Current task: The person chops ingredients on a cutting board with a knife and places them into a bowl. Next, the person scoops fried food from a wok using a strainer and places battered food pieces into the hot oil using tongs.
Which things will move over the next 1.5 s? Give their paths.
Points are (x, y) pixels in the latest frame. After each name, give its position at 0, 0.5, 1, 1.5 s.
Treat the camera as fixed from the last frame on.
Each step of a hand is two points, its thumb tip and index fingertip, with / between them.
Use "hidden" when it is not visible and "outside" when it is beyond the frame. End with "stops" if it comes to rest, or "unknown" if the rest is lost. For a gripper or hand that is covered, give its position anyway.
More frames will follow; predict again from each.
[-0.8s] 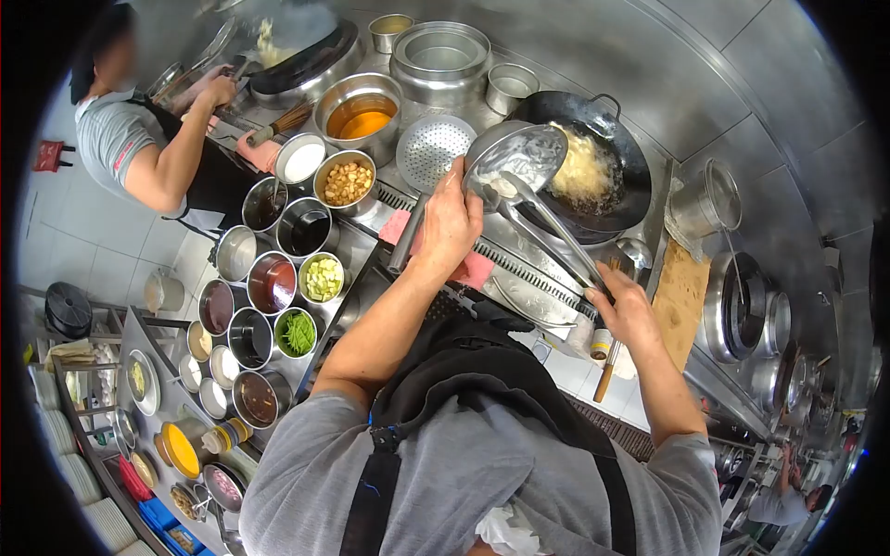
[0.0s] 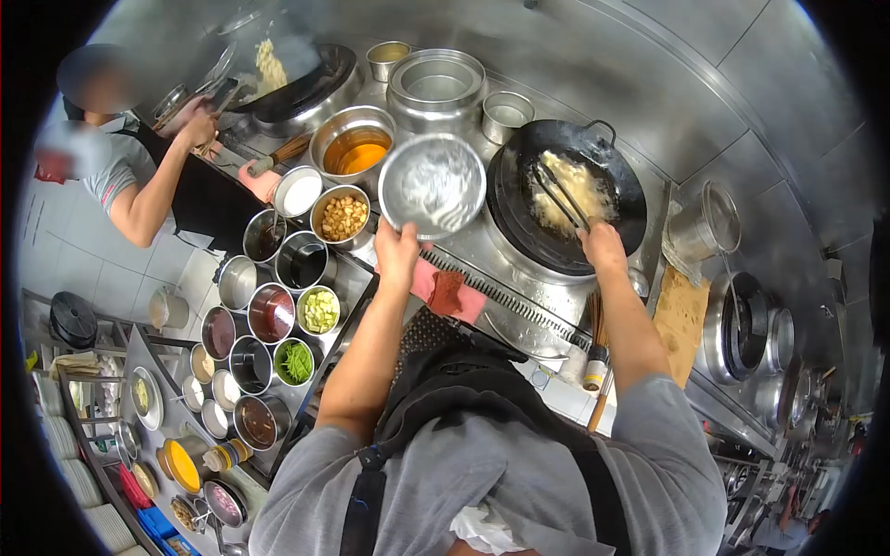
steel batter bowl: (432, 186) (385, 271) (407, 303) (419, 344)
metal tongs: (567, 204) (593, 241) (595, 271) (598, 283)
left hand: (410, 220)/(404, 203) (364, 303)/(359, 286) (382, 331)/(381, 312) (402, 376)/(397, 357)
right hand: (581, 227)/(590, 224) (598, 279)/(612, 269) (589, 306)/(606, 300) (602, 309)/(615, 302)

